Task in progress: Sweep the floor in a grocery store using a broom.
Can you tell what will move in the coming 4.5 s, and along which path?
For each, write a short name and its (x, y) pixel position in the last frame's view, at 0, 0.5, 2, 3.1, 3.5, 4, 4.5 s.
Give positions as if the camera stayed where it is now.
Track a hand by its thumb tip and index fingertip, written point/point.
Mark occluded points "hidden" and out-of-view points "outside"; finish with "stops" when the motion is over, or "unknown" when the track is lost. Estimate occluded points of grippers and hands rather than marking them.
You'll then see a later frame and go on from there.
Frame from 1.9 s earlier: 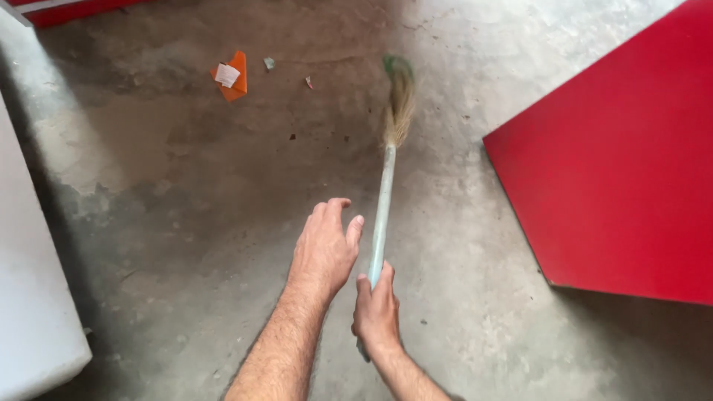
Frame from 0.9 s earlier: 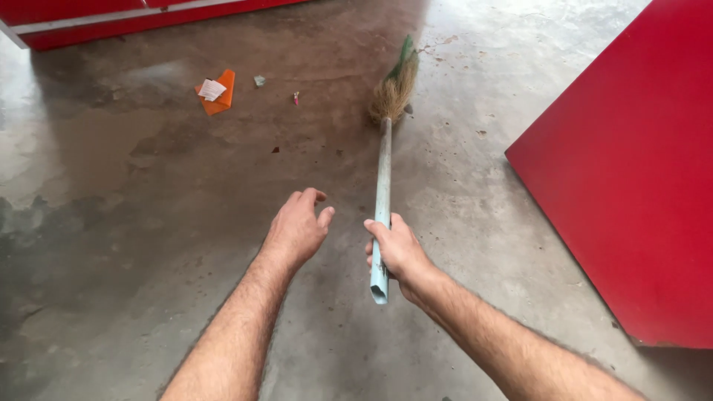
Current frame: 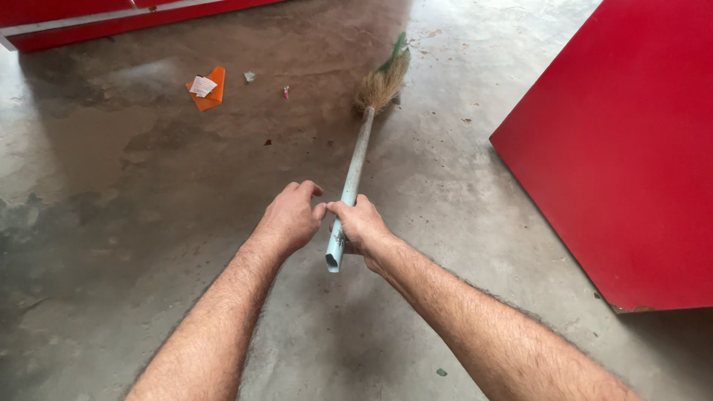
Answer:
grass broom with pale blue handle: (361, 145) (363, 145) (255, 182) (142, 298) (239, 222) (199, 240) (310, 158)
left hand: (322, 208)/(316, 195) (323, 213)/(316, 201) (269, 208)/(258, 198) (232, 214)/(227, 209) (228, 214)/(223, 206) (214, 198)/(203, 188) (229, 199)/(217, 188)
right hand: (333, 207)/(341, 211) (332, 202)/(340, 205) (320, 238)/(321, 222) (279, 286)/(279, 273) (331, 244)/(337, 238) (303, 275)/(313, 263) (374, 219)/(386, 218)

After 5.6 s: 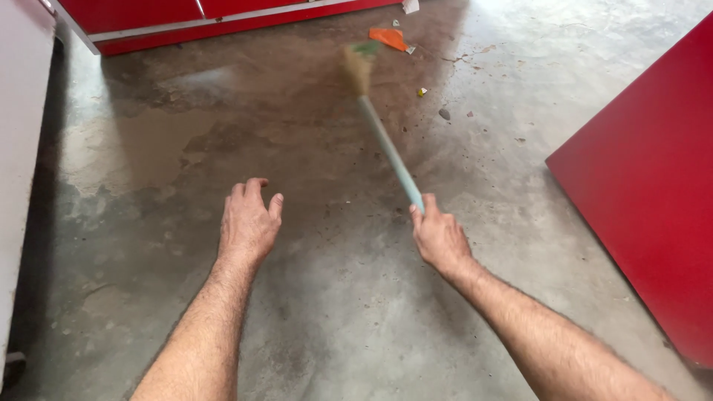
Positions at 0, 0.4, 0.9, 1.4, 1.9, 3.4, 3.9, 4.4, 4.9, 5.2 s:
grass broom with pale blue handle: (377, 125) (227, 266) (326, 138) (334, 147) (136, 249) (139, 106) (119, 129) (143, 114) (154, 115) (137, 103)
left hand: (279, 197)/(262, 182) (292, 185)/(275, 170) (308, 187)/(293, 171) (295, 190)/(278, 174) (244, 178)/(225, 161) (193, 151)/(172, 135) (178, 149)/(158, 131) (196, 145)/(172, 131) (199, 148)/(175, 132) (201, 144)/(177, 124)
right hand: (416, 207)/(425, 201) (357, 288)/(351, 276) (399, 217)/(407, 203) (390, 221)/(398, 200) (273, 272)/(251, 246) (219, 181)/(219, 148) (233, 195)/(199, 166) (222, 183)/(207, 155) (244, 179)/(221, 150) (228, 168)/(214, 145)

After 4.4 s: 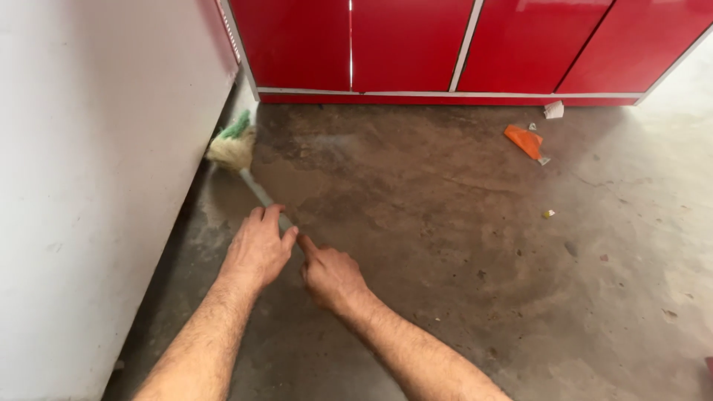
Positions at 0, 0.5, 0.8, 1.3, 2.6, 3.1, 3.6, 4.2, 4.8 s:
grass broom with pale blue handle: (258, 192) (268, 195) (258, 186) (310, 166) (479, 179) (357, 199) (478, 167) (541, 203) (409, 215)
left hand: (293, 229)/(277, 207) (294, 227)/(279, 205) (297, 223)/(283, 199) (327, 215)/(312, 191) (365, 210)/(353, 185) (381, 218)/(371, 189) (393, 218)/(383, 191) (406, 217)/(397, 187) (420, 234)/(411, 202)
right hand: (304, 270)/(299, 237) (326, 273)/(313, 238) (315, 263)/(309, 234) (346, 233)/(348, 210) (477, 254)/(490, 230) (406, 288)/(402, 256) (470, 265)/(486, 236) (541, 289)/(554, 267) (471, 305)/(469, 276)

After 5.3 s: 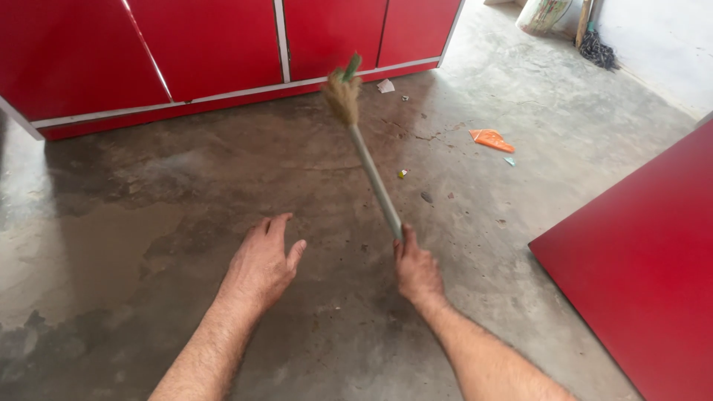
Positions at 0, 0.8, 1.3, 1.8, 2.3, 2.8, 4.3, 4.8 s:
grass broom with pale blue handle: (365, 156) (339, 213) (367, 229) (382, 287) (403, 319) (428, 227) (447, 179) (388, 237)
left hand: (302, 243)/(285, 215) (348, 243)/(332, 217) (355, 267)/(338, 239) (380, 276)/(359, 247) (417, 282)/(395, 254) (445, 270)/(425, 241) (420, 273)/(400, 245) (414, 273)/(395, 246)
right hand: (399, 241)/(406, 228) (382, 286)/(396, 275) (407, 291)/(418, 280) (466, 330)/(457, 309) (470, 336)/(461, 317) (503, 278)/(499, 270) (482, 254)/(490, 231) (459, 299)/(454, 271)

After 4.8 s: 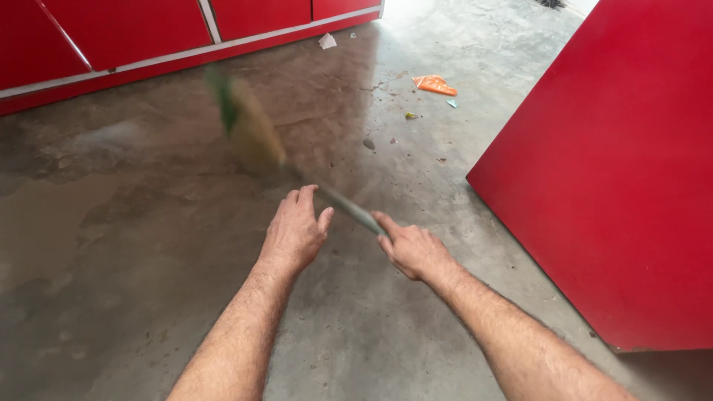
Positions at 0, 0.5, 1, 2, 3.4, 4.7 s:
grass broom with pale blue handle: (309, 182) (324, 148) (336, 137) (354, 129) (450, 284) (403, 92)
left hand: (329, 211)/(312, 188) (324, 220)/(308, 198) (316, 216)/(302, 197) (304, 86)/(287, 65) (394, 7)/(393, 12) outside
right hand: (381, 234)/(378, 209) (374, 222)/(371, 184) (368, 220)/(372, 189) (361, 230)/(374, 225) (377, 264)/(370, 272) (336, 87)/(345, 107)

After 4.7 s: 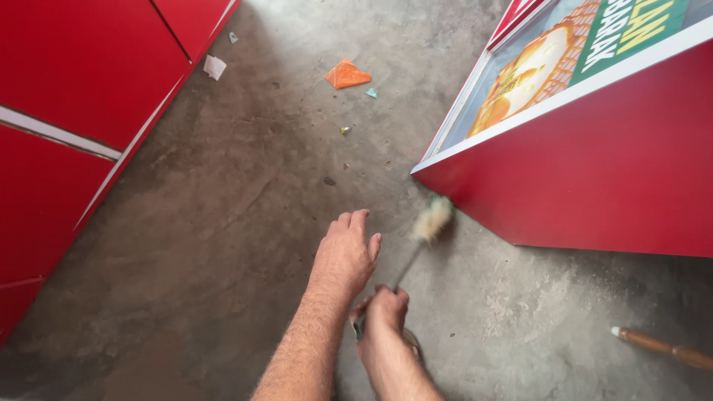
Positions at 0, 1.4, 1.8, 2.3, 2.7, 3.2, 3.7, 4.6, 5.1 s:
grass broom with pale blue handle: (413, 257) (447, 244) (400, 202) (337, 204) (352, 145) (306, 87) (256, 136) (315, 12) (307, 60)
left hand: (379, 237)/(365, 212) (407, 217)/(397, 195) (398, 208)/(386, 187) (339, 173)/(328, 153) (316, 144)/(302, 127) (313, 140)/(298, 124) (306, 112)/(290, 98) (282, 38)/(268, 28) (296, 21)/(286, 14)
right hand: (379, 285)/(381, 280) (422, 241)/(415, 241) (389, 214)/(350, 208) (278, 218)/(272, 218) (324, 221)/(345, 203) (336, 138)/(334, 121) (335, 182)/(324, 163) (356, 61)/(365, 74) (360, 120)/(360, 98)

